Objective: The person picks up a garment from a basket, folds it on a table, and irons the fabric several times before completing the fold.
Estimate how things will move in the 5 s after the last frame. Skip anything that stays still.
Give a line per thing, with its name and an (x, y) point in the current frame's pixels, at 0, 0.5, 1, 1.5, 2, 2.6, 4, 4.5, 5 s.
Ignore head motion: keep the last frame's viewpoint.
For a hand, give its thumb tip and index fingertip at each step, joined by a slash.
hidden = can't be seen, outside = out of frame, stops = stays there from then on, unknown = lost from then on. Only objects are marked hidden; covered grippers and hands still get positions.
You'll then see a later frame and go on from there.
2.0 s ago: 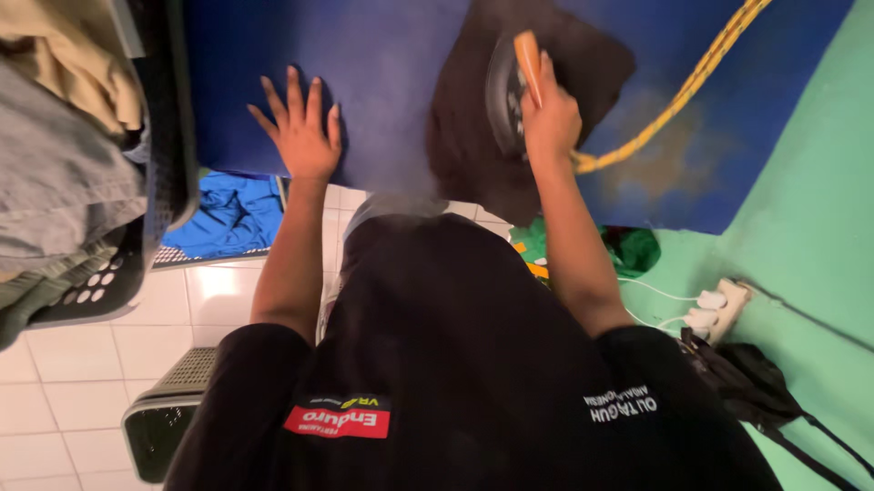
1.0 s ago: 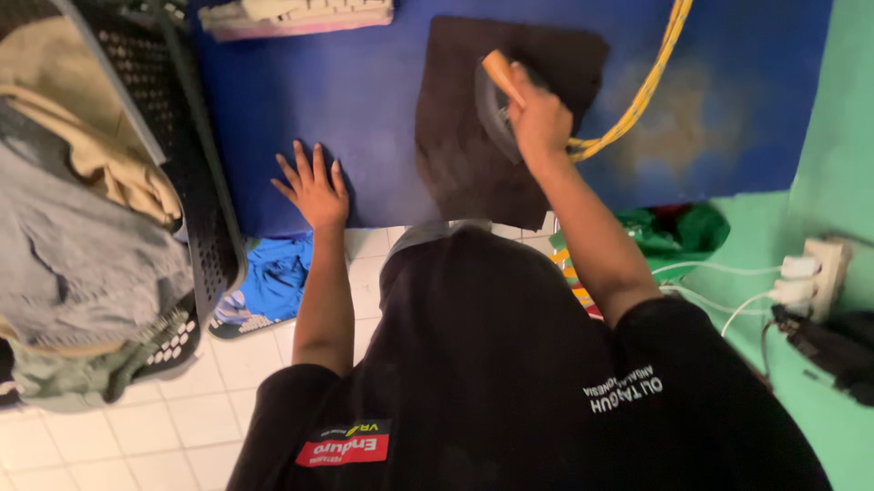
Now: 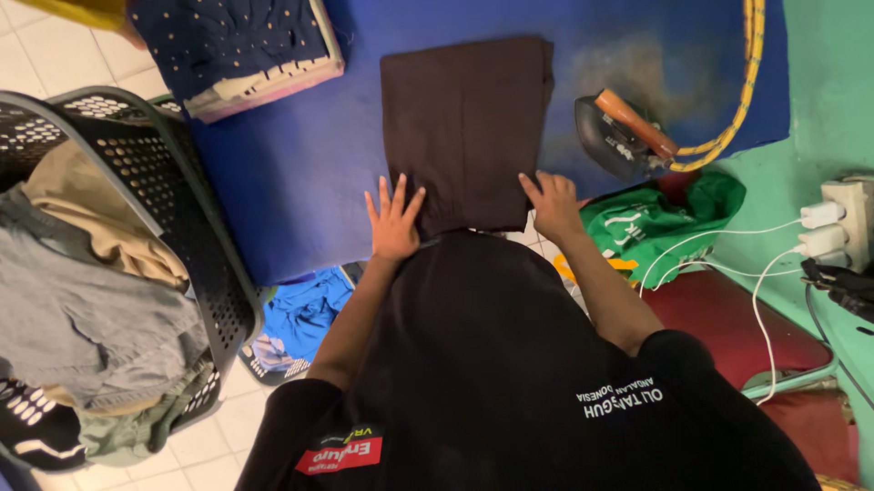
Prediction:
steam iron with orange wooden handle: (623, 134) (623, 134) (623, 134) (623, 134) (623, 134) (601, 129) (368, 161) (468, 125) (594, 128)
dark brown garment: (464, 134) (464, 142) (478, 121) (486, 121) (462, 119) stops
left hand: (411, 225)/(421, 191) (413, 222)/(421, 202) (416, 131)/(411, 121) (441, 144)/(440, 123) (438, 175)/(424, 145) (411, 174)/(401, 171) (317, 237)/(306, 223) (307, 231)/(294, 216) (301, 230)/(281, 213)
right hand: (536, 196)/(525, 176) (539, 200)/(517, 198) (535, 132)/(545, 113) (510, 141)/(529, 105) (558, 136)/(573, 102) (618, 113)/(622, 84) (415, 128)/(413, 92) (503, 89)/(515, 50) (601, 109)/(631, 77)

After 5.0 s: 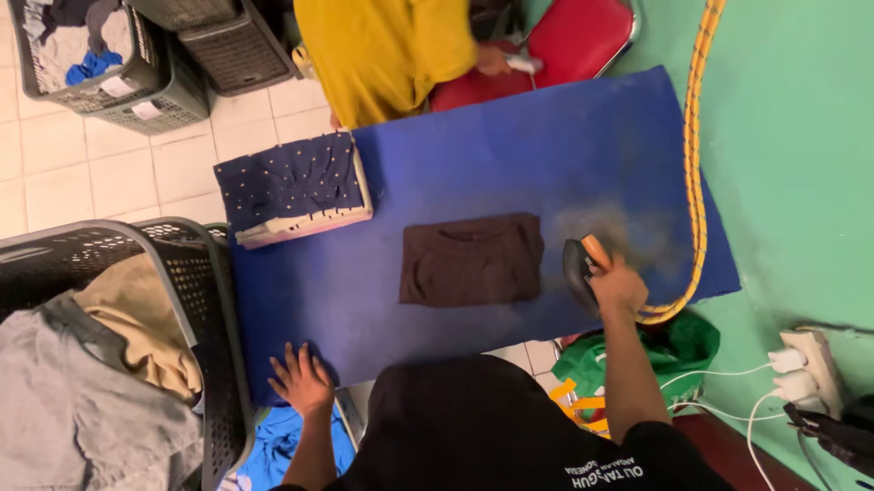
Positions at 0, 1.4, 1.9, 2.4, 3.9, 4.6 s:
dark brown garment: (471, 259) (469, 252) (461, 248) (457, 290) (441, 289) (441, 289)
left hand: (316, 354)/(302, 336) (430, 293)/(432, 271) (413, 267)/(411, 256) (415, 263)/(408, 246) (393, 286)/(377, 270) (370, 299)/(366, 293)
right hand: (591, 270)/(611, 247) (529, 289)/(521, 264) (532, 262)/(536, 250) (503, 253)/(513, 232) (528, 333)/(543, 293) (512, 320)/(519, 291)

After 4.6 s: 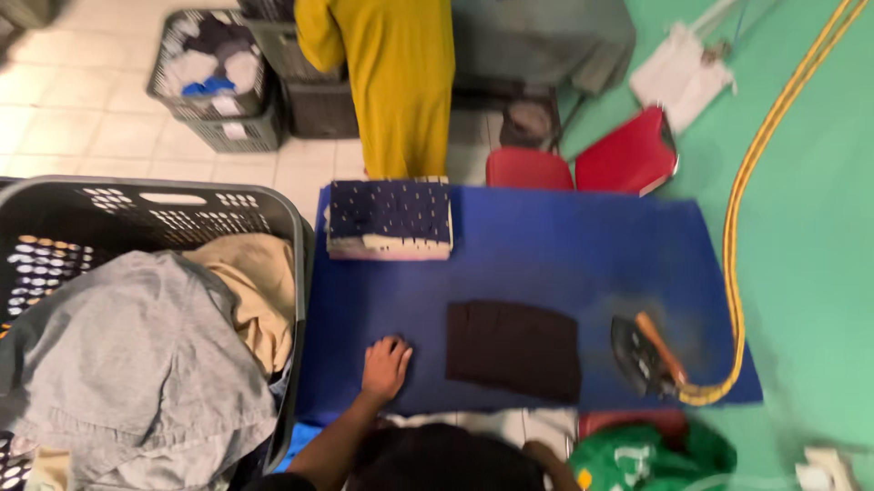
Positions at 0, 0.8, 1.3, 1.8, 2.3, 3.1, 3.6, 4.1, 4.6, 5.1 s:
steam iron with orange wooden handle: (645, 353) (645, 353) (645, 353) (645, 353) (645, 353) (594, 378) (456, 367) (446, 361) (425, 354) (403, 363)
left hand: (409, 348)/(405, 341) (415, 335)/(411, 335) (433, 336)/(429, 324) (424, 342)/(419, 339) (442, 358)/(442, 341) (405, 409)/(395, 378) (369, 360)/(357, 343) (309, 408)/(300, 389) stops
right hand: (539, 402)/(551, 375) (477, 390)/(485, 358) (489, 374)/(494, 355) (462, 408)/(469, 364) (480, 417)/(490, 373) (609, 392)/(615, 365) (481, 384)/(478, 351) (466, 367)/(465, 336) (446, 358)/(453, 329) (416, 367)/(420, 337)

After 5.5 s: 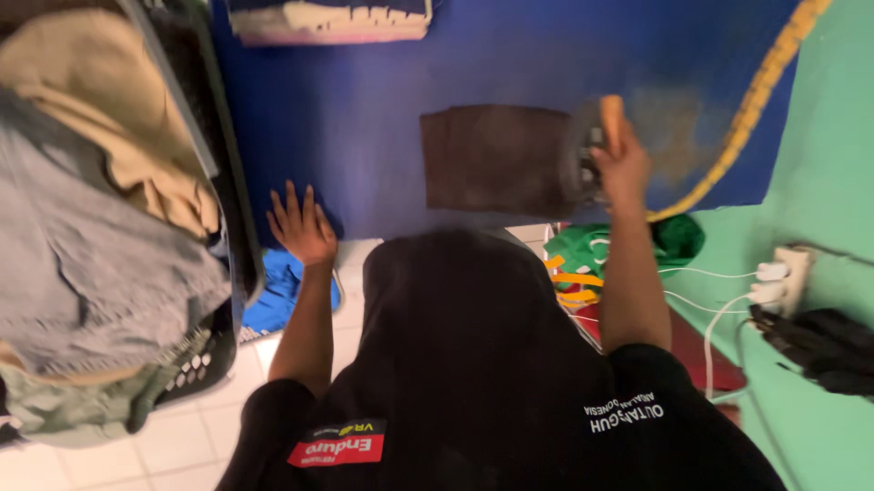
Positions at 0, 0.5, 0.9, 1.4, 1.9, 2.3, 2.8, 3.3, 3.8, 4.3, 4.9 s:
steam iron with orange wooden handle: (595, 153) (663, 149) (663, 149) (663, 149) (663, 149) (663, 149) (611, 164) (472, 124) (434, 130) (429, 152) (458, 120)
dark brown garment: (498, 158) (498, 158) (514, 151) stops
left hand: (316, 206)/(308, 187) (477, 105)/(470, 89) (439, 96)/(432, 97) (475, 108)/(474, 95) (462, 129)/(472, 105) (471, 149)/(473, 116) (359, 155)/(336, 129) (318, 180)/(295, 159) (312, 192)/(301, 170) (312, 190)/(304, 168) (298, 178)/(290, 158)
right hand: (590, 155)/(616, 119) (577, 136)/(604, 105) (558, 145)/(570, 114) (613, 118)/(627, 94) (535, 141)/(545, 107) (662, 141)/(703, 122) (622, 165)/(625, 139) (482, 125)/(482, 83) (454, 125)/(457, 86) (457, 143)/(457, 105) (471, 114)/(477, 74)

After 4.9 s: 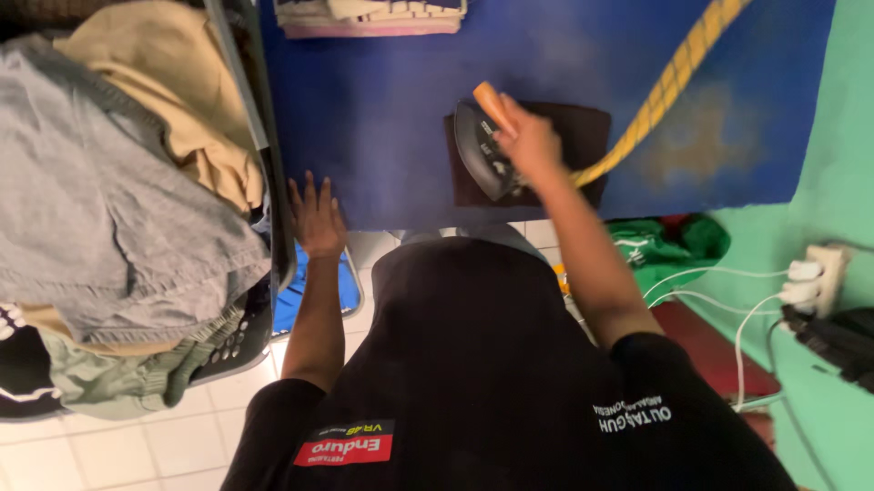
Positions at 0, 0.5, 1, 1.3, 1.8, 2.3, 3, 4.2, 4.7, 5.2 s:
steam iron with orange wooden handle: (488, 142) (587, 155) (673, 164) (705, 159) (739, 181) (739, 181) (739, 181) (664, 149) (482, 159) (557, 133)
dark brown garment: (546, 147) (546, 147) (546, 147) (546, 147) (506, 164) (624, 152) (551, 159) (509, 148) stops
left hand: (334, 197)/(327, 178) (320, 203)/(312, 178) (324, 204)/(309, 178) (382, 177)/(356, 157) (548, 147)/(547, 126) (618, 128)/(630, 91) (485, 127)/(483, 98) (379, 198)/(370, 170) (356, 204)/(344, 179) (363, 201)/(351, 177)
right hand: (500, 133)/(506, 94) (574, 143)/(588, 108) (633, 178)/(669, 151) (637, 168)/(665, 152) (544, 186)/(555, 176) (623, 192)/(646, 183) (552, 178)/(562, 151) (659, 144)/(681, 112) (493, 144)/(504, 133) (553, 116)/(572, 95)

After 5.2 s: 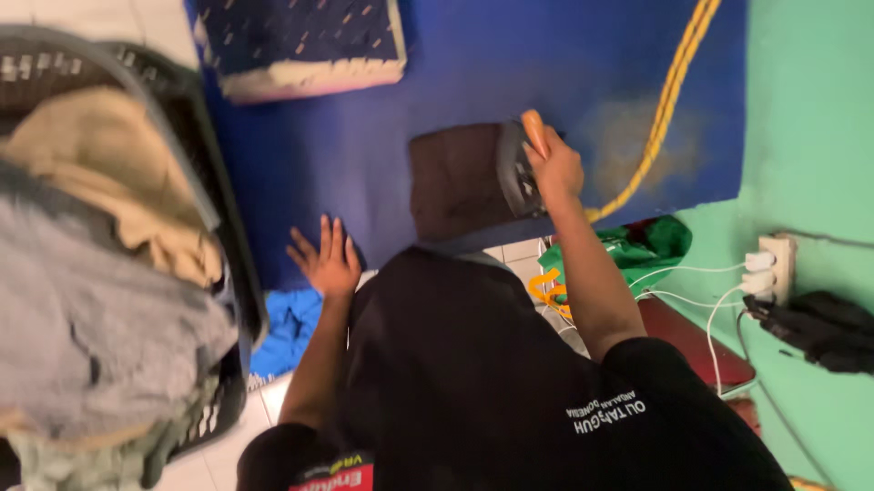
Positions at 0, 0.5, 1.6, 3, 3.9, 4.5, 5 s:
steam iron with orange wooden handle: (524, 164) (615, 195) (633, 197) (463, 199) (557, 156) (622, 182) (622, 182)
dark brown garment: (478, 177) (478, 177) (478, 177) (478, 177) (478, 177) (449, 180) (441, 186)
left hand: (346, 238)/(333, 216) (328, 243)/(320, 221) (526, 177)/(532, 145) (320, 239)/(298, 217) (296, 255)/(285, 236) (369, 188)/(351, 156) (370, 228)/(360, 202)
right hand: (523, 146)/(538, 125) (606, 183)/(632, 173) (552, 157)/(552, 144) (456, 182)/(457, 145) (550, 161)/(575, 107) (545, 168)/(550, 150) (493, 193)/(491, 182)

